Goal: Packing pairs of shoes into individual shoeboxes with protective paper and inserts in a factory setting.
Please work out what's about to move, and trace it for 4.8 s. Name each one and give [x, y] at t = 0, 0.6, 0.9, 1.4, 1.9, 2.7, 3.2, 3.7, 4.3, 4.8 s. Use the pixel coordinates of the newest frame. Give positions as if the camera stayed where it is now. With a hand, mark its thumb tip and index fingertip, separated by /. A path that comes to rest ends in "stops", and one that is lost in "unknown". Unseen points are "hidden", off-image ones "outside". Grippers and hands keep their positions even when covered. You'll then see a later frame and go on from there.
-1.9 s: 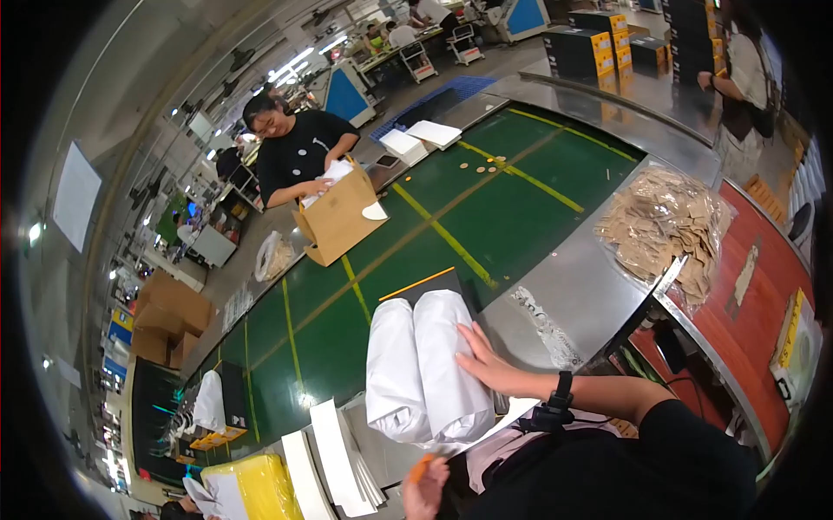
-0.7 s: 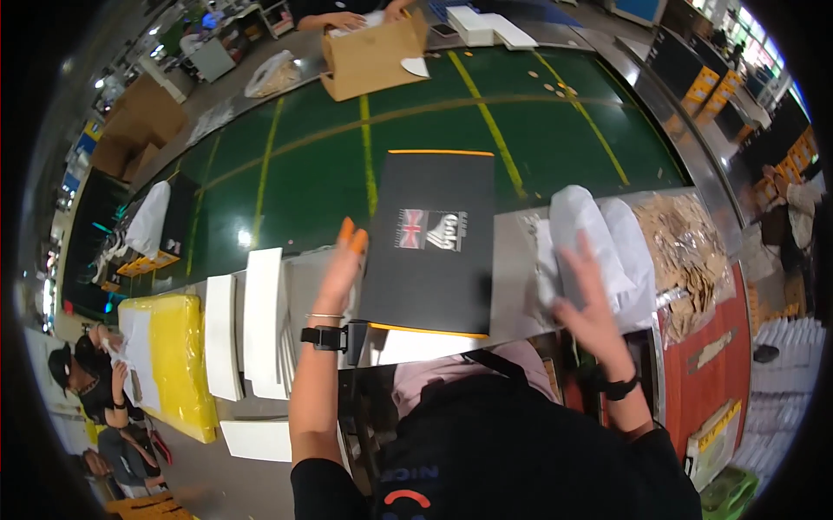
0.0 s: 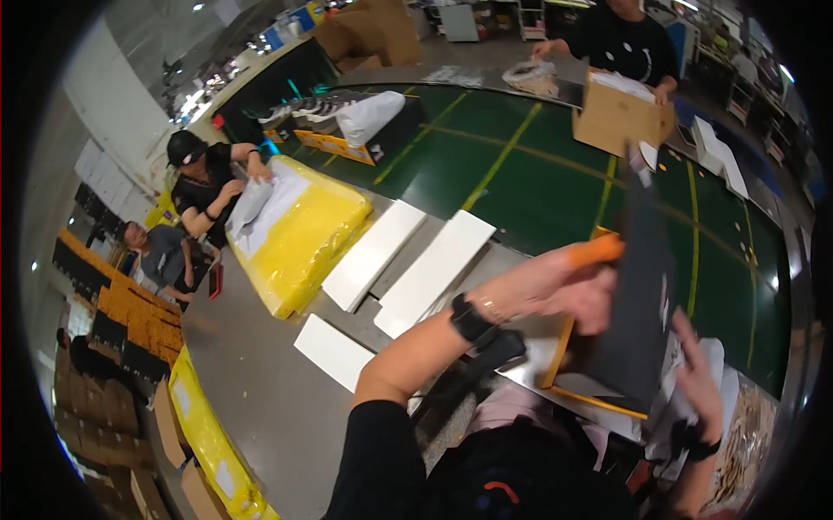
black and orange shoebox: [622, 318] [669, 328] [665, 326] [642, 220] [679, 240] [610, 316] [606, 285] [615, 301] stops
shoe wrapped in white paper: [677, 390] [677, 390] [677, 390] [677, 390] [677, 390] [694, 392] [610, 357] [597, 339] [596, 352] [613, 366]
white cardboard divider strip: hidden hidden hidden hidden hidden hidden hidden [368, 249] [357, 198] [636, 338]
left hand: [603, 248]/[638, 271] [585, 270]/[569, 277] [567, 274]/[566, 285] [548, 208]/[550, 201] [599, 298]/[598, 288] [548, 370]/[556, 375] [556, 390]/[562, 376] [383, 262]/[366, 247] [349, 254]/[348, 247] [572, 344]/[591, 335]
right hand: [669, 371]/[677, 316] [783, 386]/[791, 345] [775, 388]/[784, 346] [711, 369]/[731, 349] [762, 244]/[786, 208] [701, 396]/[718, 378] [621, 381]/[611, 321] [601, 434]/[607, 365] [616, 404]/[622, 360] [642, 413]/[662, 373]

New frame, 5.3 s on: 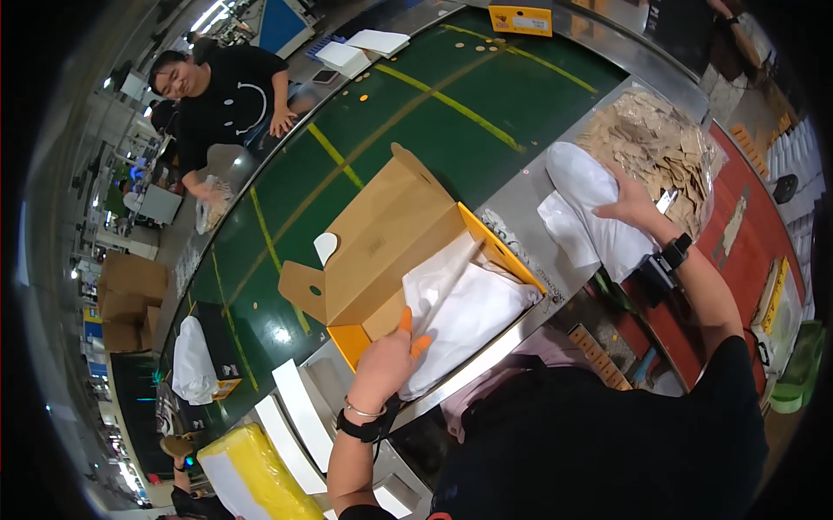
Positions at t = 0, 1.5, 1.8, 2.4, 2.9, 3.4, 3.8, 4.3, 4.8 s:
black and orange shoebox: [410, 266] [407, 283] [407, 289] [411, 266] [398, 246] [461, 317] [442, 323] [449, 316] [440, 295]
shoe wrapped in white paper: [599, 211] [408, 284] [408, 284] [408, 284] [408, 284] hidden hidden hidden hidden
white cardboard divider strip: [442, 279] [436, 308] [436, 308] [436, 308] [436, 308] hidden hidden hidden hidden
small brown desiccant packet: hidden [683, 207] [673, 209] [407, 333] hidden hidden hidden hidden hidden
left hand: [420, 343]/[407, 324] [356, 351]/[329, 325] [369, 362]/[347, 339] [369, 357]/[341, 334] [337, 327]/[269, 334] [389, 407]/[372, 395] [335, 372]/[330, 346] [362, 393]/[344, 372] [365, 385]/[356, 374]
right hand: [599, 214]/[607, 163] [671, 220]/[676, 202] [675, 212]/[675, 206] [466, 156]/[467, 165] [478, 130]/[446, 136] [546, 287]/[535, 252] [513, 284]/[486, 251] [529, 281]/[519, 256] [531, 216]/[512, 166]

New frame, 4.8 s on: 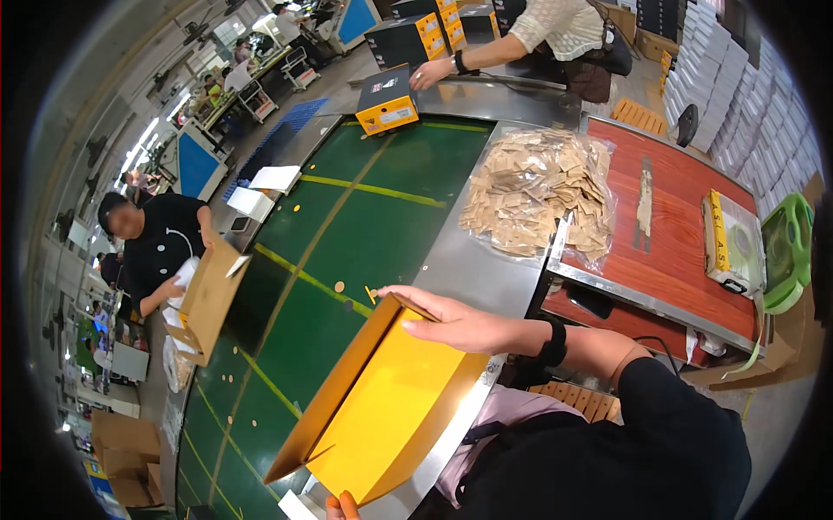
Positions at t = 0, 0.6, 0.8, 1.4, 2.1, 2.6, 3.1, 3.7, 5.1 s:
black and orange shoebox: [384, 403] [380, 408] [380, 407] [390, 406] [397, 405] [370, 199] [434, 85] stops
left hand: [346, 493]/[339, 487] [323, 463]/[320, 472] [320, 484]/[327, 485] [334, 500]/[336, 504] [349, 494]/[331, 472] [347, 488]/[339, 465] [321, 496]/[298, 437] outside outside
right hand: [405, 327]/[383, 287] [410, 321]/[388, 293] [415, 325]/[391, 297] [418, 345]/[398, 314] [453, 391]/[399, 360] [441, 179]/[372, 156] [472, 360]/[423, 338] [465, 378]/[448, 347] [465, 378]/[450, 347]

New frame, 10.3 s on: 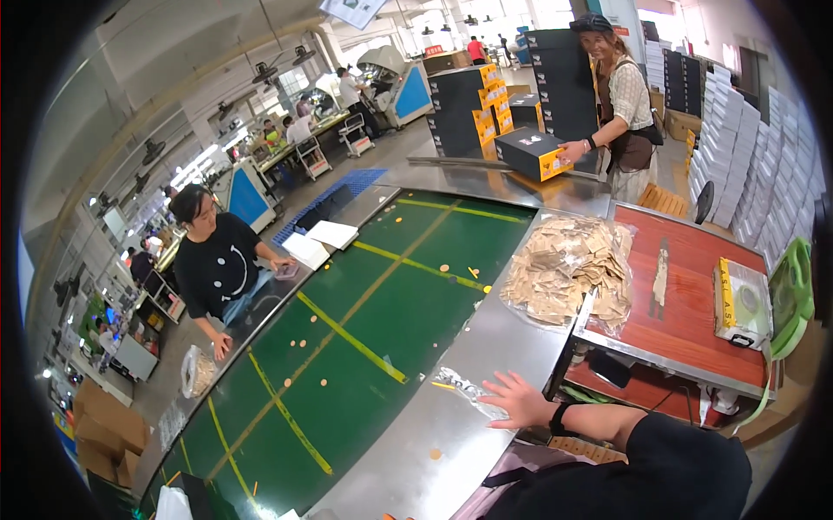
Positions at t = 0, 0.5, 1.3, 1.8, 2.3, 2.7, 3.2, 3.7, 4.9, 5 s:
black and orange shoebox: [198, 500] [198, 500] [198, 500] [198, 500] [198, 500] [198, 500] [212, 511] [209, 494] [218, 502] [217, 504]
pair of shoes wrapped in white paper: [172, 504] [172, 504] [172, 504] [172, 504] [172, 504] [172, 504] [172, 504] [177, 499] [188, 501] [187, 503]
left hand: outside/[390, 519] outside [419, 516]/[400, 515] [419, 515]/[403, 513] outside outside outside outside/[236, 519] [211, 518]/[208, 518] outside
right hand: [491, 425]/[483, 400] [497, 427]/[488, 401] [512, 413]/[499, 386] [513, 404]/[499, 380] [499, 409]/[477, 384] [436, 514]/[386, 493] outside/[395, 508] unknown

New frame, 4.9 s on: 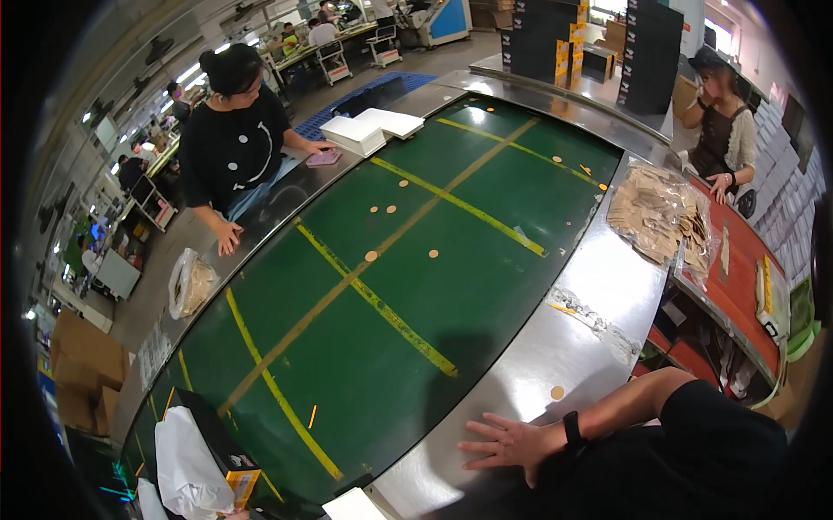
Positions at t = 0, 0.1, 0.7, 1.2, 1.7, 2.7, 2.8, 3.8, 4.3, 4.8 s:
black and orange shoebox: [221, 455] [220, 458] [229, 438] [270, 413] [454, 359] [519, 371] [519, 371] [537, 352] [551, 360] [551, 315]
pair of shoes wrapped in white paper: [189, 465] [189, 469] [194, 459] [228, 436] [435, 394] [669, 273] [667, 268] [729, 220] stops
left hand: [214, 480]/[209, 477] [214, 493]/[208, 491] [228, 500]/[225, 479] [250, 480]/[256, 455] [390, 452]/[407, 412] [639, 299]/[606, 284] [657, 307]/[631, 288] [548, 447]/[514, 428] [495, 360]/[456, 332] [441, 401]/[387, 398]
right hand: [539, 482]/[466, 466] [538, 480]/[466, 466] [541, 456]/[482, 433] [536, 456]/[471, 445] [481, 379]/[474, 330] [640, 232]/[617, 238] [643, 232]/[621, 233] [592, 385]/[568, 353] [658, 371]/[589, 309] [668, 257]/[636, 219]

